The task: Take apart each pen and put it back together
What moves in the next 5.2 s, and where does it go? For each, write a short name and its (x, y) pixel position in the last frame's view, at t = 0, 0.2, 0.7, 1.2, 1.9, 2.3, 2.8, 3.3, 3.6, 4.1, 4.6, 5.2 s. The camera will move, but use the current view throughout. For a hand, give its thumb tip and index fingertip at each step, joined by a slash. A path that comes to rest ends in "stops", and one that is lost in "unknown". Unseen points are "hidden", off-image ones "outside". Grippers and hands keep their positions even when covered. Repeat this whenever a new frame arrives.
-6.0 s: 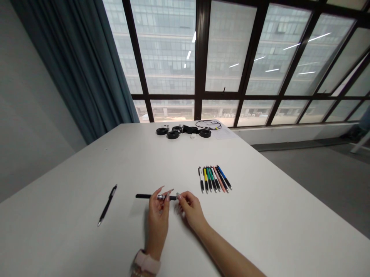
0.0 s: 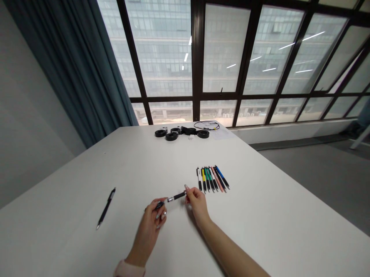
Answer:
right hand: (186, 185)/(187, 197) (186, 185)/(189, 200) (188, 184)/(189, 205) (186, 186)/(186, 203) (187, 187)/(185, 202) (187, 187)/(186, 201) (184, 188)/(186, 204) (185, 187)/(186, 211) (185, 186)/(185, 211) (184, 188)/(185, 204) (185, 186)/(187, 205) (182, 190)/(184, 203)

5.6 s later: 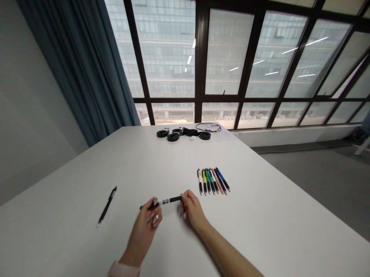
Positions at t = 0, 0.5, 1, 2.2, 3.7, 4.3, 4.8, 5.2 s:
left hand: (156, 197)/(156, 203) (156, 198)/(156, 204) (156, 199)/(157, 204) (156, 199)/(156, 204) (157, 198)/(157, 204) (147, 199)/(154, 202) (140, 199)/(153, 203) (147, 196)/(162, 197)
right hand: (182, 192)/(184, 204) (184, 191)/(184, 204) (191, 186)/(183, 203) (181, 192)/(182, 205) (182, 192)/(184, 208) (182, 191)/(182, 208) (171, 212)/(170, 207) (175, 211)/(177, 208)

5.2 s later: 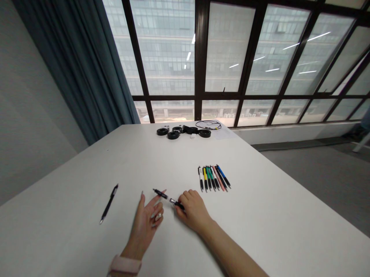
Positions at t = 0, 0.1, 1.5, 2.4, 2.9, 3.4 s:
black pen with a clear middle: (170, 199) (173, 196) (195, 180) stops
black click pen: (109, 204) (109, 204) (109, 204) (109, 204) (109, 203) (171, 196)
left hand: (149, 193)/(164, 194) (152, 192)/(164, 194) (165, 195)/(162, 204) unknown
right hand: (177, 207)/(179, 204) (179, 203)/(181, 202) (184, 204)/(185, 208) stops

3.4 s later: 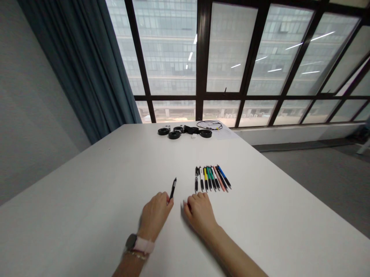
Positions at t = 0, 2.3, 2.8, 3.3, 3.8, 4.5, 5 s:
black click pen: (172, 195) (169, 193) (165, 197) stops
right hand: (187, 202)/(187, 207) (183, 192)/(182, 213) (184, 195)/(183, 212) (188, 195)/(186, 192) (200, 189)/(195, 183) (195, 189)/(194, 180) (194, 190)/(194, 183)

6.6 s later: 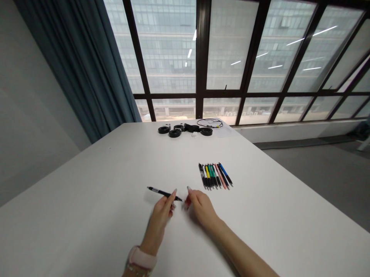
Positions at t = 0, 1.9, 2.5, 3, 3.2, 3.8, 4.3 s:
black click pen: (165, 194) (162, 202) (163, 202) (162, 201) (162, 201) (163, 198) (154, 195)
left hand: (177, 190)/(175, 201) (169, 192)/(166, 214) (171, 193)/(167, 213) (170, 192)/(167, 214) (169, 192)/(166, 213) (172, 195)/(176, 195) (164, 188)/(167, 193)
right hand: (190, 188)/(186, 204) (184, 194)/(183, 196) (182, 193)/(178, 195) (180, 195)/(180, 192) (180, 195)/(179, 199) (180, 195)/(183, 200) (183, 197)/(188, 198)

